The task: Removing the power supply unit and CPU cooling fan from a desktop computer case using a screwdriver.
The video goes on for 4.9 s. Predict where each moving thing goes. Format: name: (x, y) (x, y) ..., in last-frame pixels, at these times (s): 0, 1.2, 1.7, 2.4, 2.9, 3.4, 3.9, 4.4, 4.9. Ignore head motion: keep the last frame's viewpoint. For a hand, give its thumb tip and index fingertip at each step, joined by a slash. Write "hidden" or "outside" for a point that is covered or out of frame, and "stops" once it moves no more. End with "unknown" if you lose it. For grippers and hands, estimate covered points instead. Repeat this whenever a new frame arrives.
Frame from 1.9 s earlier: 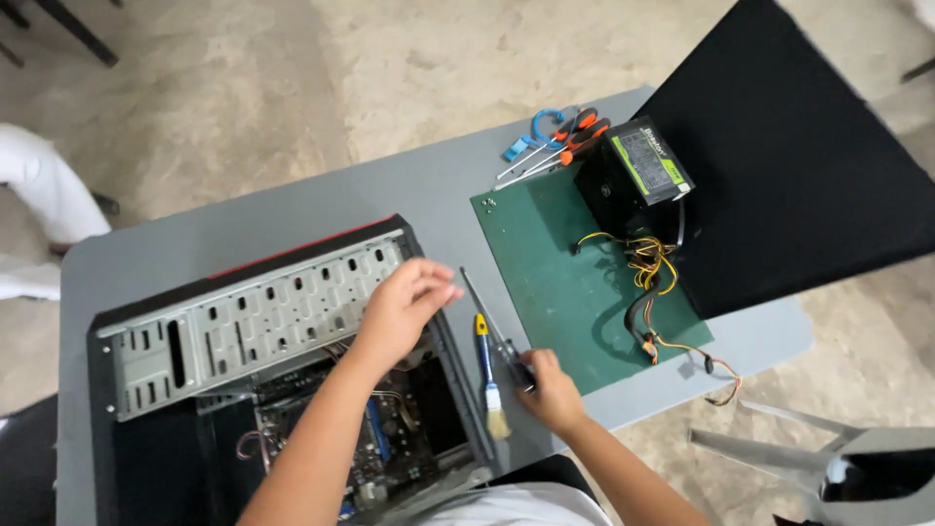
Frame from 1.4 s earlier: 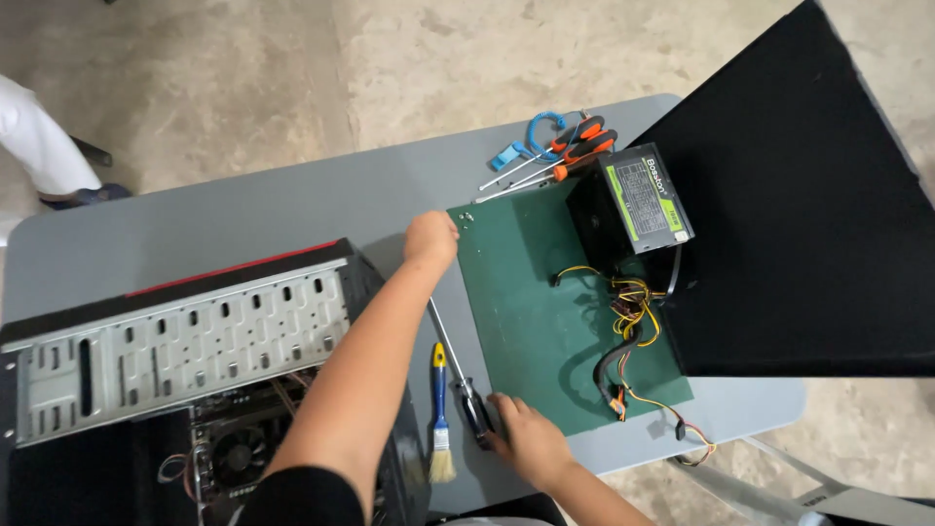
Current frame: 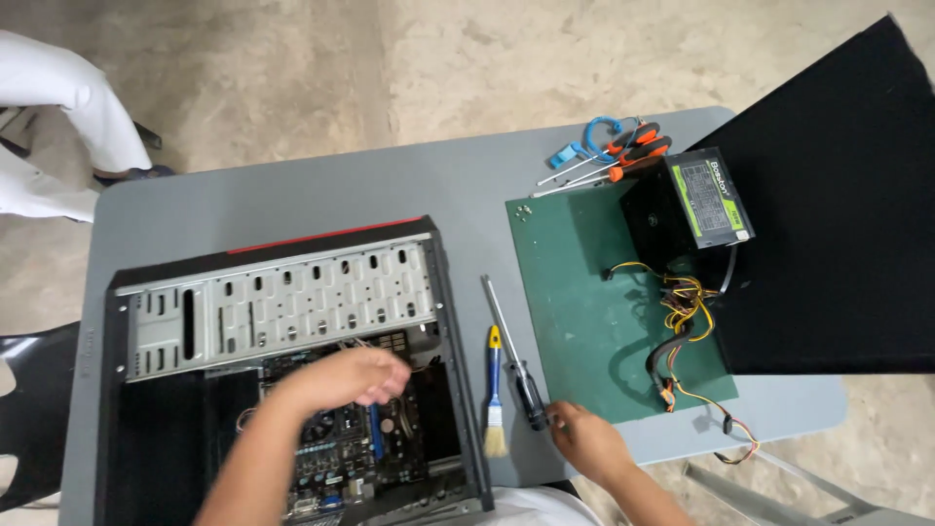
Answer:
silver hard drive: hidden hidden hidden (434, 379) (559, 228) (577, 237) (590, 228) stops
left hand: (390, 371)/(408, 379) (418, 403)/(426, 378) (399, 455)/(405, 431) (404, 407)/(438, 357) (616, 259)/(565, 233) (634, 264)/(590, 242) (647, 259)/(594, 230) (256, 295)/(184, 253) (123, 401)/(113, 404)
right hand: (557, 429)/(548, 417) (567, 465)/(557, 449) (571, 455)/(559, 441) (597, 305)/(588, 281) (608, 321)/(608, 304) (611, 341)/(618, 331) (608, 344)/(615, 324) (539, 352)/(540, 327) (439, 400)/(460, 334)

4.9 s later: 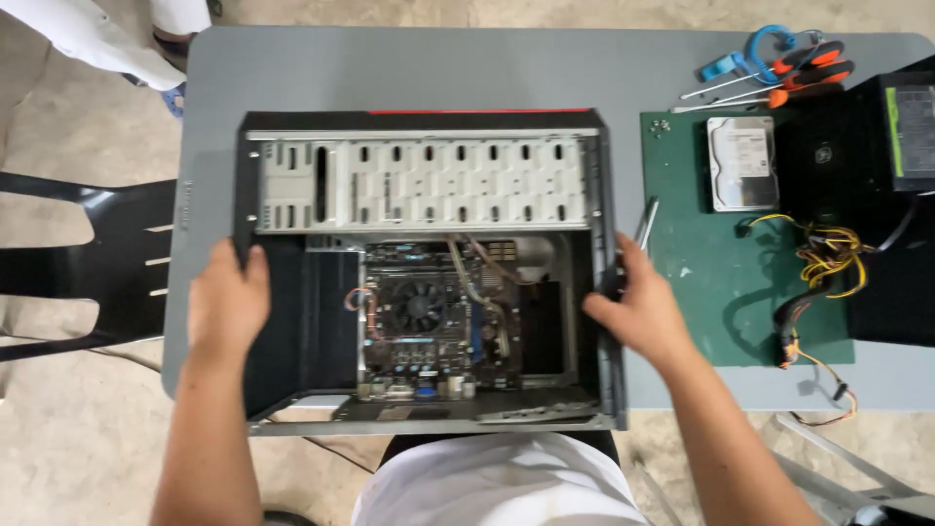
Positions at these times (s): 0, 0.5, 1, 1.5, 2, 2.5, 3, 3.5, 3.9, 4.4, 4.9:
silver coin cell battery: (504, 311) (504, 311) (504, 311) hidden hidden hidden hidden hidden hidden hidden (506, 281)
bundle of thin front-panel wires: (470, 273) (486, 277) (520, 262) (522, 264) (518, 263) (517, 262) stops
left hand: (258, 249)/(243, 253) (273, 258)/(247, 247) (453, 334)/(455, 326) (499, 313)/(494, 319) (495, 332)/(490, 334) (502, 333)/(495, 335) (500, 337)/(501, 337) (496, 321)/(497, 323) (493, 330)/(490, 333) (503, 326)/(494, 334) (508, 292)/(511, 273)
right hand: (594, 301)/(620, 239) (523, 320)/(518, 299) (557, 312)/(556, 293) (539, 307)/(555, 283) (536, 309)/(552, 286) (537, 308)/(551, 284) (535, 309)/(549, 285) (534, 308)/(546, 286) (534, 308)/(545, 285) (536, 309)/(547, 285) (517, 300)/(511, 264)

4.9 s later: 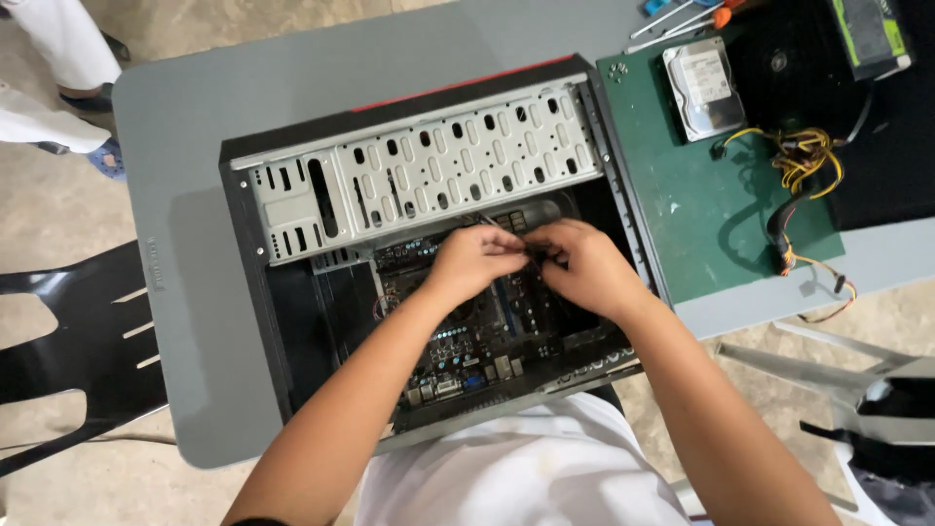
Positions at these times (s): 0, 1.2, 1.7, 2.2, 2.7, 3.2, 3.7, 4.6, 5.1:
silver coin cell battery: (527, 253) (645, 73) stops
left hand: (530, 264)/(525, 245) (453, 239)/(442, 234) (392, 266)/(384, 280) (384, 279)/(381, 289) (377, 288)/(377, 292) (377, 286)/(379, 287) (381, 280)/(380, 284) (381, 283)/(386, 287) (372, 287)/(372, 293)
right hand: (544, 268)/(528, 235) (647, 76)/(650, 62) (611, 85)/(613, 85) (495, 254)/(500, 254) (487, 248)/(492, 247) (488, 250)/(490, 248) (490, 251)/(491, 248) (490, 248)/(490, 246) (482, 250)/(480, 242)

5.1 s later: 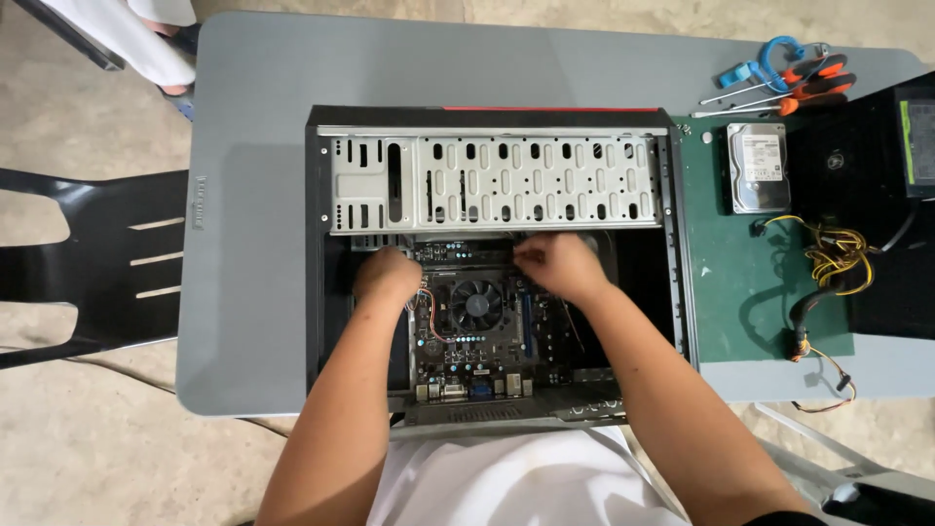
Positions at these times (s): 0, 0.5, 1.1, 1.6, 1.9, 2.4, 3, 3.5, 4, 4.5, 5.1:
green RAM stick: hidden hidden (490, 257) (767, 151) (718, 195) (712, 169) (710, 181) (709, 183) stops
left hand: (410, 273)/(406, 279) (414, 275)/(409, 284) (406, 260)/(402, 272) (420, 262)/(410, 277) (421, 265)/(413, 277) (419, 266)/(416, 279) (423, 266)/(417, 281) (425, 261)/(415, 276) (431, 292)/(415, 288) (427, 292)/(421, 293) (420, 279)/(421, 285)
right hand: (521, 263)/(519, 256) (501, 268)/(500, 263) (514, 267)/(520, 270) (770, 203)/(772, 200) (726, 216)/(734, 220) (710, 212)/(714, 217) (699, 216)/(717, 215) (706, 211)/(726, 202) (575, 270)/(567, 261) (509, 294)/(506, 273) (513, 280)/(509, 274)

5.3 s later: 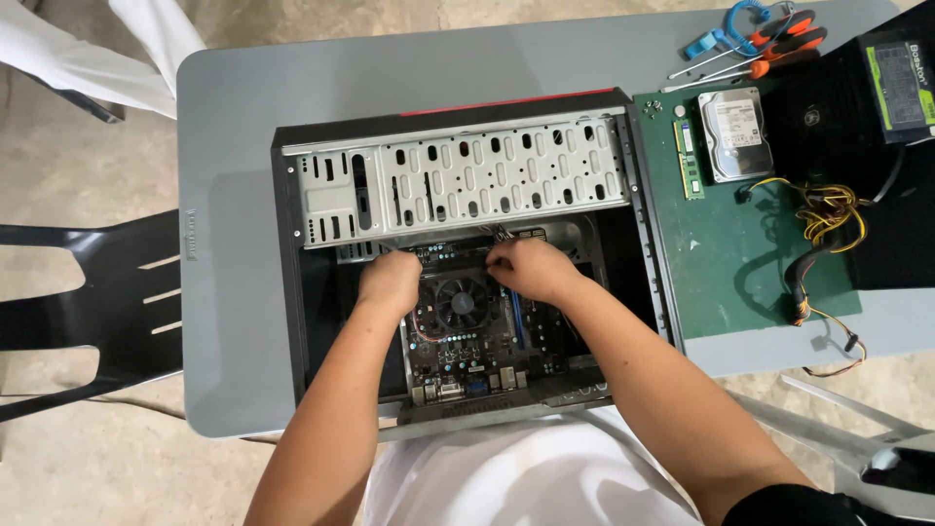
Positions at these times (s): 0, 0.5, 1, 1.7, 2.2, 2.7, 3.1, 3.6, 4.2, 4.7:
left hand: (402, 282)/(404, 287) (405, 301)/(404, 300) (431, 321)/(426, 311) (432, 320)/(426, 311) (428, 324)/(425, 309) (425, 322)/(428, 309) (432, 323)/(426, 310) (430, 326)/(424, 314) (429, 313)/(426, 304) (429, 315)/(421, 305)
right hand: (494, 270)/(491, 265) (494, 288)/(496, 277) (493, 308)/(495, 282) (502, 309)/(495, 300) (509, 307)/(503, 293) (507, 304)/(498, 291) stops

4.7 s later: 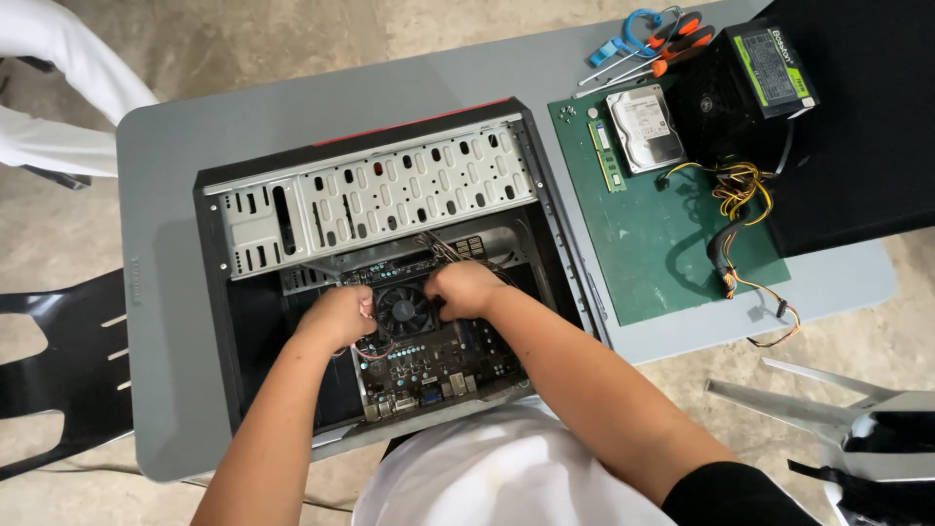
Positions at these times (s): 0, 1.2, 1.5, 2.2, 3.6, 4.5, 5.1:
open black computer case: (394, 275) (394, 275) (394, 275) (442, 266) (452, 269) (454, 271) (441, 271)
left hand: (371, 329)/(364, 320) (370, 326)/(370, 323) (371, 332)/(369, 323) (408, 318)/(403, 311) (425, 319)/(423, 310) (422, 305)/(421, 300) (427, 313)/(421, 309)
right hand: (444, 313)/(435, 299) (449, 316)/(441, 300) (450, 317)/(444, 299) (482, 310)/(473, 293) (498, 298)/(486, 285) stops

